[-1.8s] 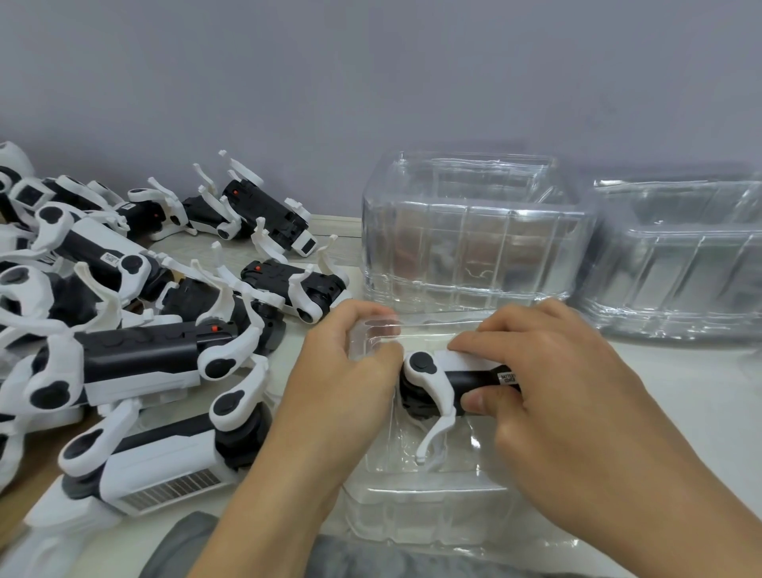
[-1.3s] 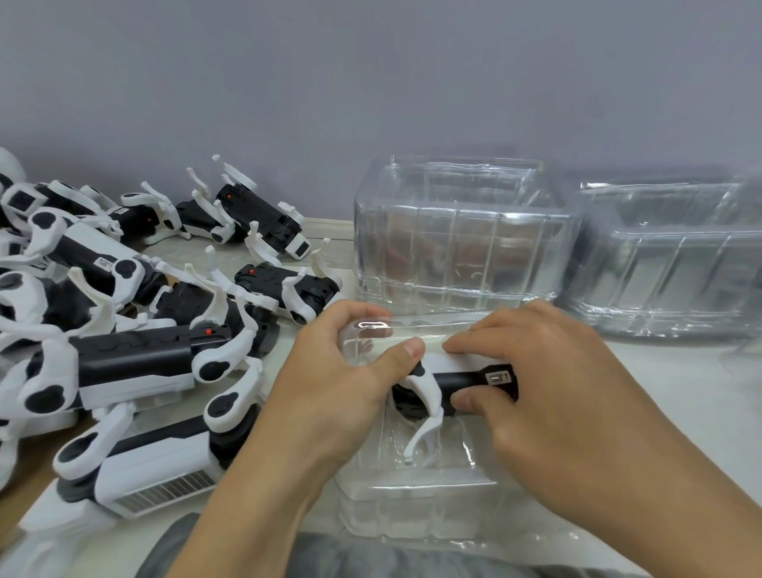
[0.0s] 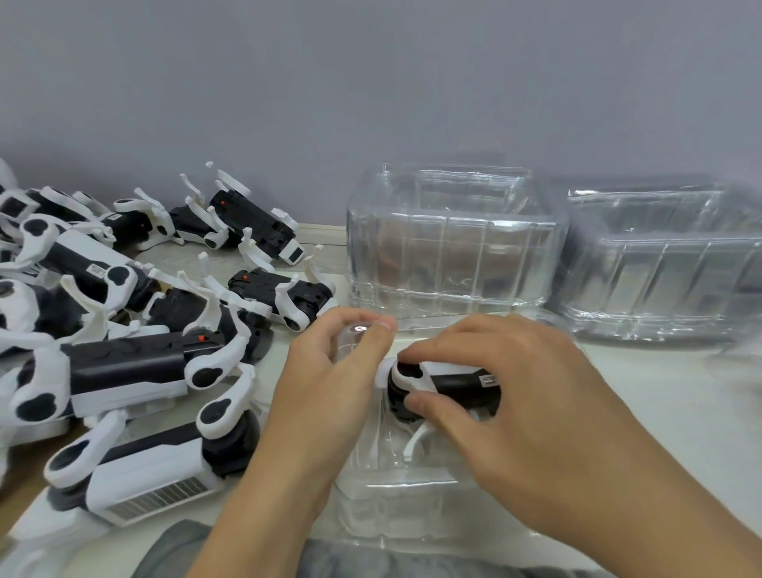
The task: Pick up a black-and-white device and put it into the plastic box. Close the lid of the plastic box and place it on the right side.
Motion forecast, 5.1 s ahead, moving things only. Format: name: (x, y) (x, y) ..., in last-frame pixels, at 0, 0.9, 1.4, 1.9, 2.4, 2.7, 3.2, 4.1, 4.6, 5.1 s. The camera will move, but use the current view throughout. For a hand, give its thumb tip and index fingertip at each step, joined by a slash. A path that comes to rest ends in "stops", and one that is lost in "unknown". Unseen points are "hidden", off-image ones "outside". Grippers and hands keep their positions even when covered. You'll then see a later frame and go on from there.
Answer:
black-and-white robot dog toy: (456, 387) (461, 389) (458, 388) (460, 387) (459, 387) (457, 387) (461, 376) (493, 381) (673, 392) (673, 392)
clear plastic box: (452, 437) (461, 437) (458, 436) (459, 436) (459, 436) (460, 436) (460, 415) (466, 442) (679, 438) (679, 438)
left hand: (390, 313)/(396, 319) (417, 344)/(393, 319) (420, 342)/(396, 314) (418, 342)/(397, 319) (415, 339)/(395, 319) (386, 323)/(391, 319) (367, 310)/(392, 294) (385, 321)/(397, 351) (435, 360)/(496, 399) (375, 329)/(401, 331)
right hand: (393, 394)/(388, 355) (489, 372)/(476, 374) (444, 391)/(426, 377) (445, 388)/(434, 381) (442, 382)/(436, 363) (453, 380)/(441, 363) (400, 385)/(399, 369) (437, 363)/(429, 337) (416, 344)/(386, 315) (488, 334)/(479, 281)

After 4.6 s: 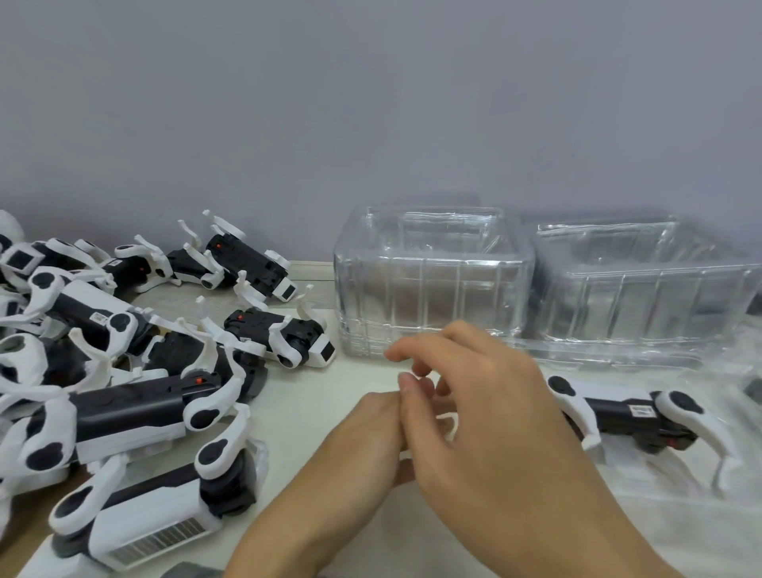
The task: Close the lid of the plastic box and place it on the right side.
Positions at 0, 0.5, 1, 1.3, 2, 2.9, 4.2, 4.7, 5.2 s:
black-and-white robot dog toy: (629, 416) (629, 416) (544, 415) (466, 409) (454, 426) (442, 282) hidden hidden hidden
clear plastic box: (637, 459) (637, 459) (541, 456) (477, 461) (473, 465) (475, 319) hidden hidden hidden
left hand: (420, 392)/(473, 429) (363, 364)/(388, 365) (493, 390)/(457, 322) (492, 414)/(456, 328) (493, 527)/(474, 377) (473, 391)/(447, 275) unknown
right hand: (397, 381)/(370, 354) (463, 368)/(455, 318) (560, 378)/(563, 315) (494, 384)/(494, 319) (484, 366)/(475, 337) (540, 299)/(557, 181) unknown

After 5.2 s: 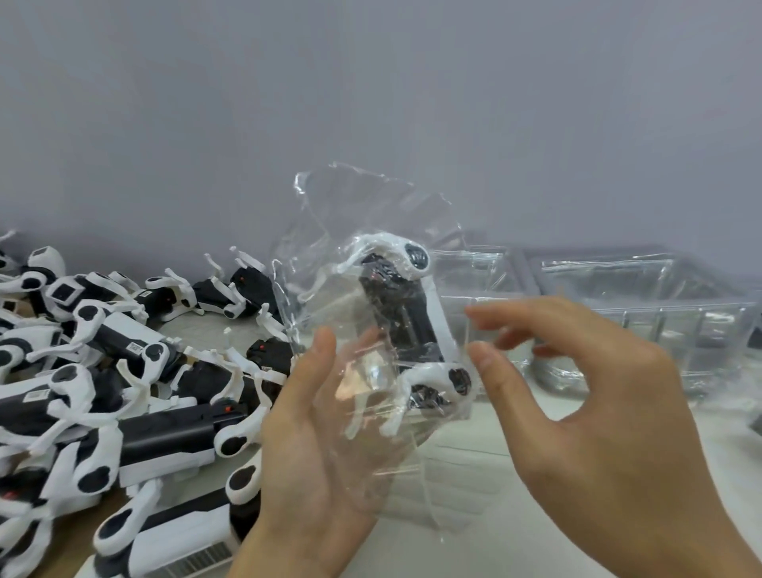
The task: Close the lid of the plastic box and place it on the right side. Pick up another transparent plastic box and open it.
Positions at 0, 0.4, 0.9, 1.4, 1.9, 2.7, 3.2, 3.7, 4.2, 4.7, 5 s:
black-and-white robot dog toy: hidden (433, 344) (439, 347) (473, 371) (444, 369) (484, 431) (536, 440) outside stops
clear plastic box: hidden (404, 365) (414, 366) (444, 369) (472, 363) (491, 470) (549, 481) outside stops

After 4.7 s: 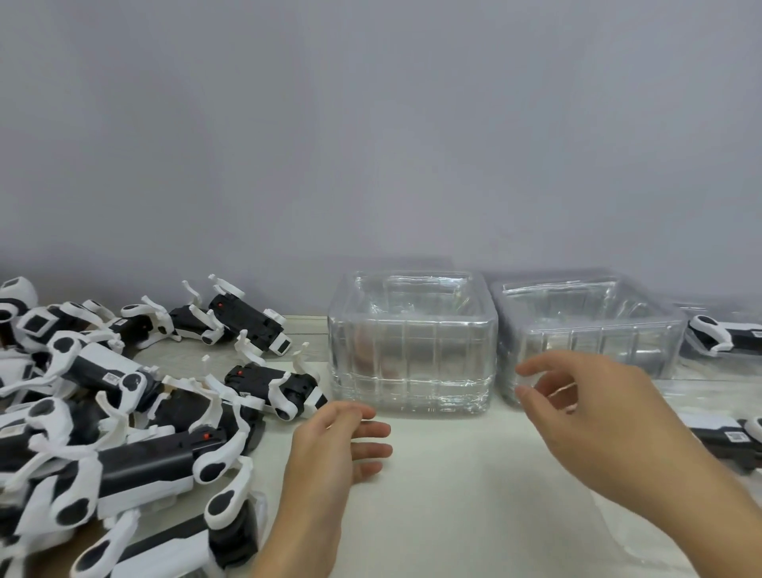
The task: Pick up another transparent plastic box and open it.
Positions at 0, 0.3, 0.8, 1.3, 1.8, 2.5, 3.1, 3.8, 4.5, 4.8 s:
clear plastic box: (412, 330) (412, 330) (398, 327) (399, 306) (385, 213) (438, 297) (336, 279) (405, 420) (388, 453) (388, 453)
left hand: (356, 416)/(376, 419) (357, 411)/(376, 409) (361, 414)/(379, 406) (364, 406)/(378, 400) (346, 305)/(376, 302) (431, 332)/(442, 336) (256, 310)/(252, 332) (318, 320)/(351, 311) (306, 356)/(306, 320) (295, 391)/(318, 361)
right hand: (511, 384)/(505, 372) (444, 332)/(446, 288) (387, 322)/(378, 306) (392, 273)/(377, 263) (422, 182)/(437, 171) (485, 274)/(483, 255) (449, 297)/(430, 265) (474, 396)/(455, 397) (443, 420)/(422, 388) (442, 417)/(424, 386)

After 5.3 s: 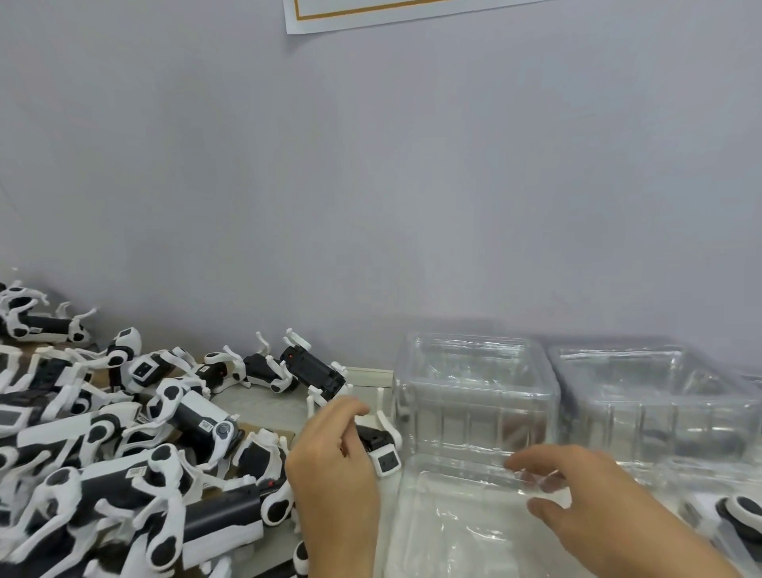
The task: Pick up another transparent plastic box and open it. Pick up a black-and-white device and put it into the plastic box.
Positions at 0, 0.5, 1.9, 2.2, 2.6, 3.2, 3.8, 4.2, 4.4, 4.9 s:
clear plastic box: (486, 529) (486, 529) (486, 529) (486, 529) (503, 555) (496, 568) (494, 574) (499, 571) stops
black-and-white robot dog toy: (363, 441) (357, 399) (501, 425) (532, 436) (507, 451) (484, 484) (478, 496) stops
left hand: (342, 419)/(369, 408) (304, 363)/(338, 357) (432, 391)/(437, 363) (425, 452)/(438, 437) (412, 462)/(431, 449) (420, 461)/(441, 451) (442, 447)/(448, 449) (436, 451)/(442, 445) stops
right hand: (513, 491)/(495, 456) (449, 469)/(443, 400) (465, 448)/(462, 398) (498, 456)/(500, 432) (488, 467)/(481, 432) (472, 502)/(461, 461) (471, 511)/(457, 481) (464, 520)/(459, 482) (464, 520)/(451, 467) (462, 518)/(457, 475)

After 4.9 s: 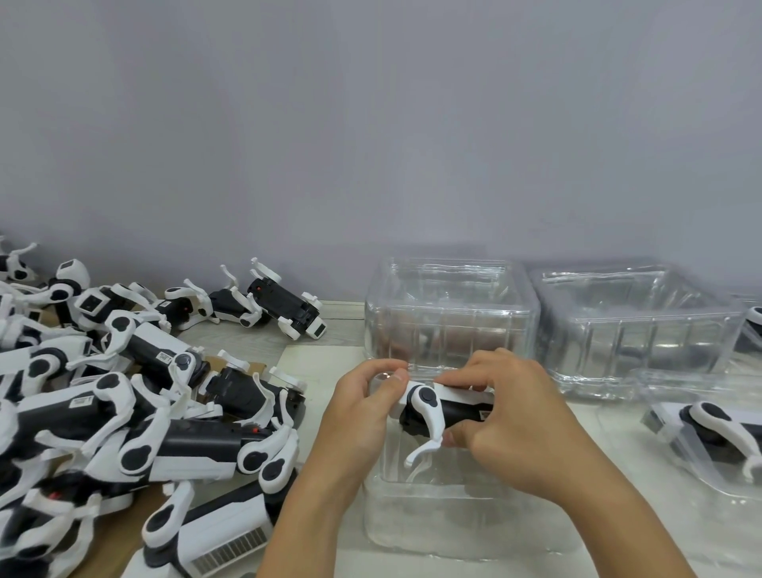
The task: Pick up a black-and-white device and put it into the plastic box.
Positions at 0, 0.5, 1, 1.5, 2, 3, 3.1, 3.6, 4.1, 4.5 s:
black-and-white robot dog toy: (452, 409) (455, 410) (455, 412) (454, 419) (455, 418) (450, 426) (450, 425) (448, 426) (463, 430) (465, 429)
left hand: (407, 371)/(417, 362) (409, 368)/(416, 357) (408, 376)/(410, 364) (405, 386)/(409, 366) (402, 392)/(411, 365) (393, 402)/(409, 373) (393, 405)/(409, 373) (393, 406)/(410, 372) (395, 401)/(409, 372) (401, 397)/(412, 374)
right hand: (435, 434)/(431, 395) (436, 429)/(440, 406) (444, 426)/(443, 411) (439, 441)/(435, 407) (439, 446)/(428, 399) (406, 425)/(407, 394) (399, 455)/(392, 418) (401, 455)/(392, 416) (489, 433)/(495, 414) (506, 433)/(495, 415)

